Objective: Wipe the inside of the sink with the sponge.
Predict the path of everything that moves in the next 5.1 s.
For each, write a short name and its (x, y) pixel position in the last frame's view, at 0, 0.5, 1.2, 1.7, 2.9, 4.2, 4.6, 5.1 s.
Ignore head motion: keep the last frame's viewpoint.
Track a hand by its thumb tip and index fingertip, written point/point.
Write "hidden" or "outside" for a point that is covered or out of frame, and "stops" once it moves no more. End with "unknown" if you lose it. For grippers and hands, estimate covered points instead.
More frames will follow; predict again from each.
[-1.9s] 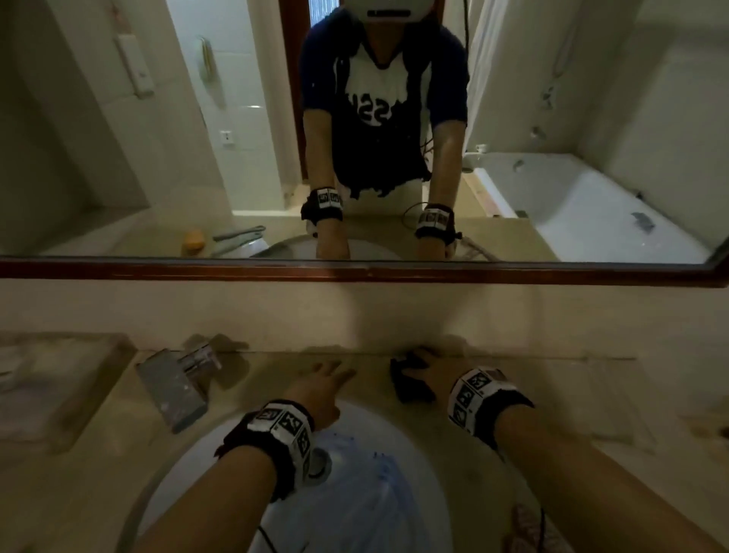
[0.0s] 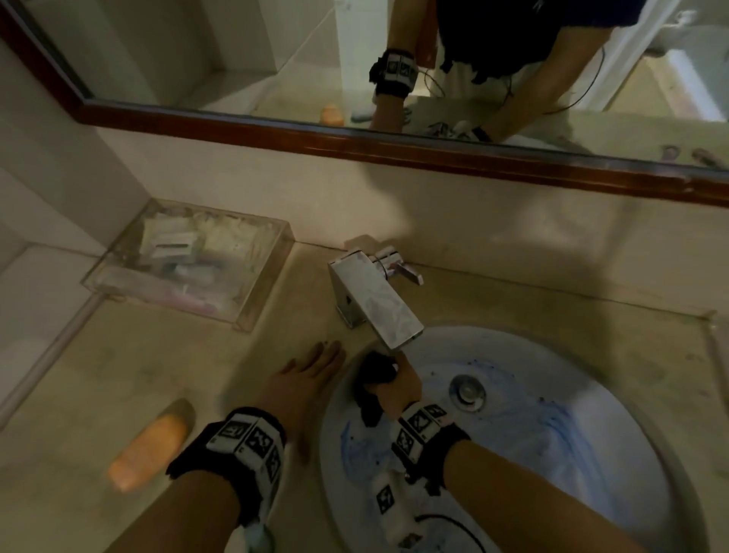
black sponge cloth: (372, 382) (392, 424) (371, 469) (353, 447) (384, 389) (390, 395) (375, 404) (357, 459)
left hand: (320, 446)/(343, 345) (320, 438)/(344, 345) (313, 453)/(343, 343) (317, 450)/(343, 342) (313, 455)/(342, 343) (315, 466)/(342, 341) (316, 459)/(341, 341) (315, 459)/(342, 343)
right hand: (367, 376)/(377, 359) (375, 430)/(380, 403) (356, 481)/(352, 441) (338, 448)/(349, 433) (381, 395)/(388, 373) (385, 384)/(389, 380) (373, 398)/(380, 384) (358, 457)/(354, 432)

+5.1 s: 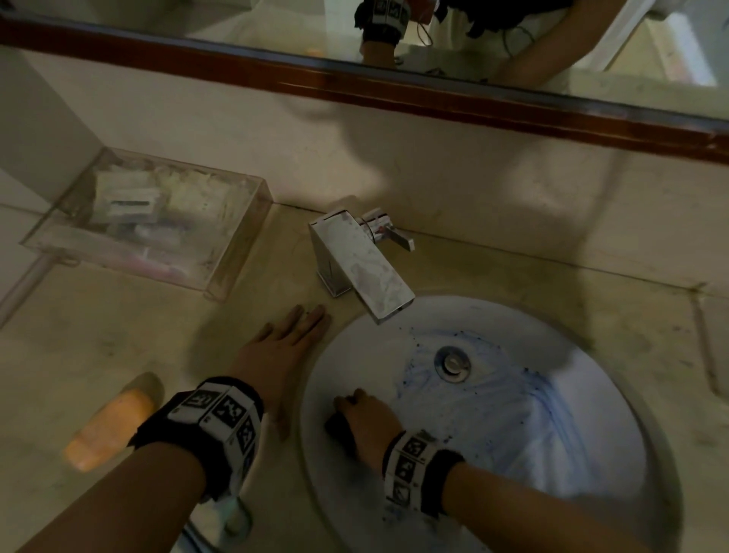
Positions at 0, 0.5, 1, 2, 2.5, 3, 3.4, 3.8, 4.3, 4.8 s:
black sponge cloth: (339, 430) (336, 484) (367, 449) (450, 418) (408, 465) (407, 552) outside (441, 506) outside outside
left hand: (295, 432)/(325, 312) (294, 434)/(324, 308) (292, 435)/(326, 310) (403, 386)/(385, 404) (396, 461)/(389, 464) (389, 533)/(389, 533) (419, 530)/(409, 517) (433, 495)/(424, 488) (471, 550)/outside outside
right hand: (340, 428)/(336, 403) (334, 482)/(336, 463) (347, 453)/(364, 439) (435, 429)/(458, 387) (543, 519)/(529, 451) outside/(634, 512) outside/(654, 491) outside/(648, 493) outside/(644, 493) outside/(642, 492)

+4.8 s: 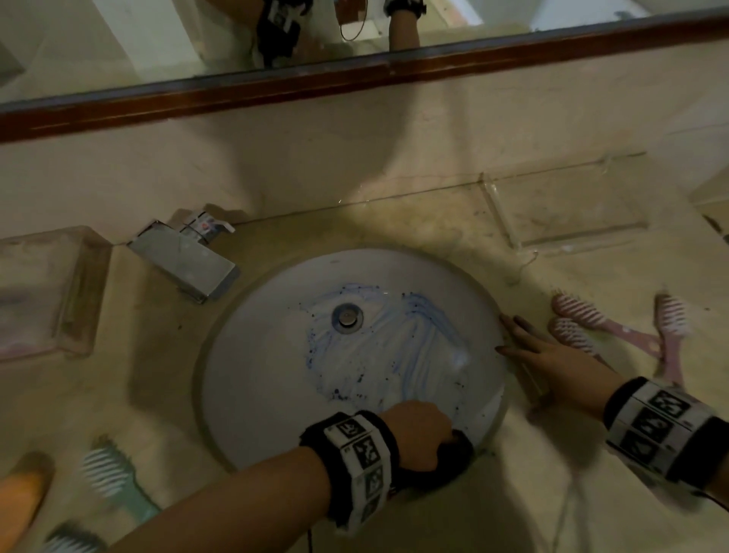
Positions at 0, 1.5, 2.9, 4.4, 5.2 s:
black sponge cloth: (448, 459) (475, 440) (471, 381) (440, 342) (453, 376)
left hand: (431, 445)/(415, 457) (468, 427)/(469, 425) (455, 392)/(479, 371) (437, 393)/(449, 367) (447, 387)/(467, 375)
right hand: (513, 417)/(483, 337) (512, 416)/(485, 339) (515, 388)/(476, 312) (512, 374)/(475, 312) (508, 374)/(474, 312)

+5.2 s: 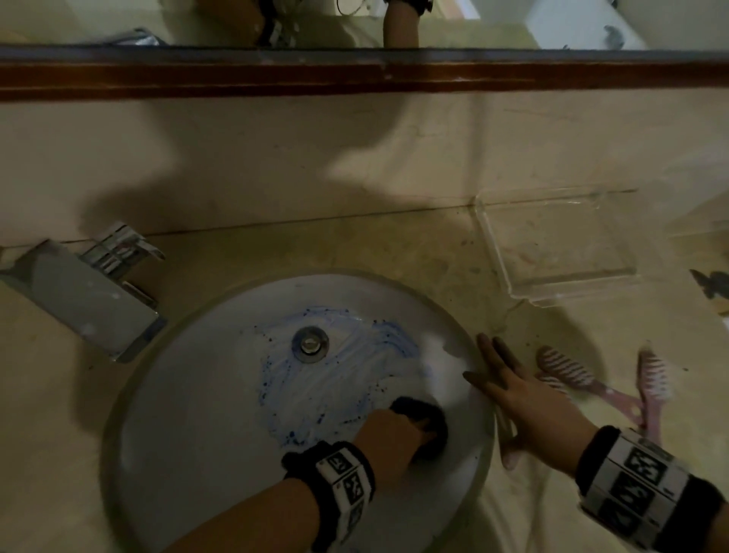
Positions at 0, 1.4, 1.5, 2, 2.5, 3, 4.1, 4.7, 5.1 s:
black sponge cloth: (424, 425) (351, 312) (339, 304) (230, 340) (270, 337) (279, 334) (241, 412) (329, 319) (354, 349)
right hand: (487, 441)/(454, 363) (348, 307)/(363, 311) (335, 295)/(356, 302) (226, 333)/(233, 319) (274, 321)/(287, 308) (284, 321)/(289, 333) (252, 410)/(241, 408) (308, 346)/(299, 320) (350, 339)/(354, 323)

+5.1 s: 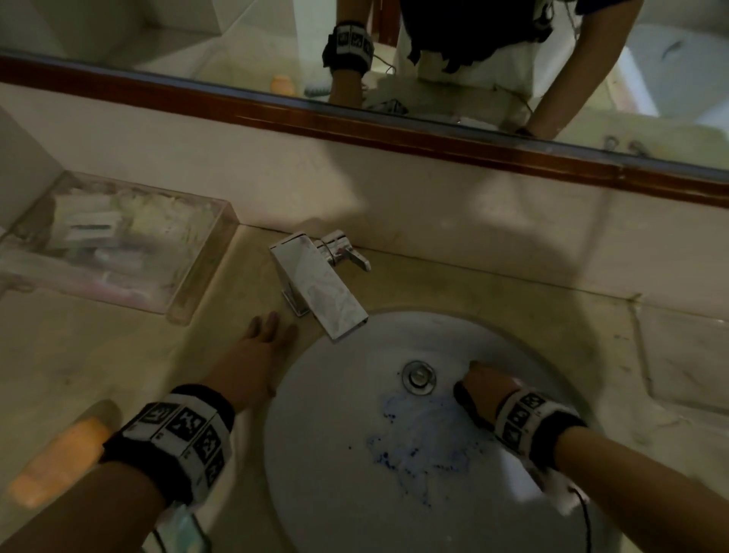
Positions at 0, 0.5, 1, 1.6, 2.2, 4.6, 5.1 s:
black sponge cloth: (466, 399) (477, 393) (488, 394) (506, 395) (486, 480) (373, 505) (372, 405)
left hand: (276, 389)/(292, 318) (275, 391)/(294, 319) (274, 386)/(290, 316) (267, 389)/(294, 320) (267, 388)/(294, 321) (251, 450)/(286, 333) (259, 448)/(291, 328)
right hand: (467, 389)/(469, 374) (482, 396)/(490, 409) (490, 398)/(491, 397) (510, 401)/(515, 411) (491, 450)/(498, 436) (369, 475)/(368, 466) (382, 396)/(386, 387)

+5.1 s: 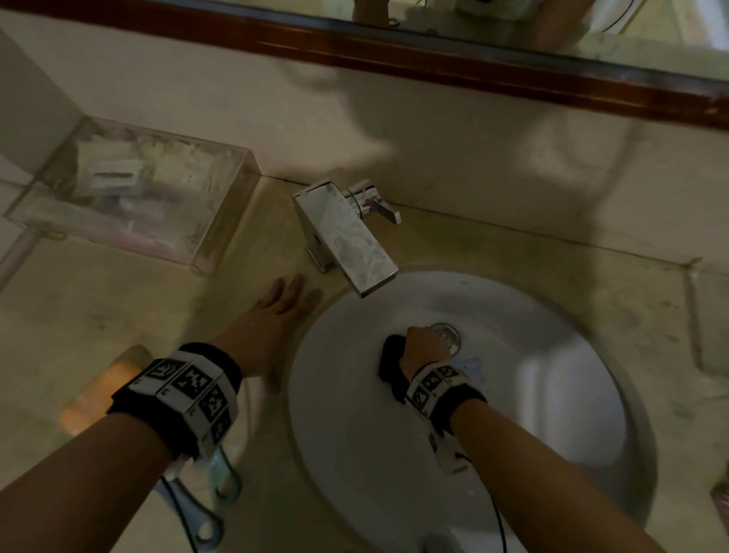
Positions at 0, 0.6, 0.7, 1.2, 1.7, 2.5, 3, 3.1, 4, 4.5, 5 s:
black sponge cloth: (394, 364) (396, 395) (407, 366) (370, 377) (423, 358) (455, 432) (431, 363) (457, 392) (493, 430) (442, 353) (414, 466)
left hand: (284, 398)/(315, 284) (290, 397)/(313, 283) (289, 397)/(311, 283) (292, 395)/(304, 276) (286, 399)/(312, 282) (286, 397)/(307, 281) (284, 401)/(309, 280) (290, 398)/(312, 281) (288, 404)/(299, 276) (286, 409)/(303, 278) (299, 408)/(300, 279)
right hand: (404, 355)/(408, 347) (408, 375)/(405, 380) (418, 348)/(419, 340) (386, 355)/(386, 362) (422, 343)/(425, 333) (443, 407)/(440, 399) (432, 347)/(428, 328) (447, 368)/(440, 354) (475, 404)/(473, 398) (451, 348)/(444, 320) (407, 439)/(406, 429)

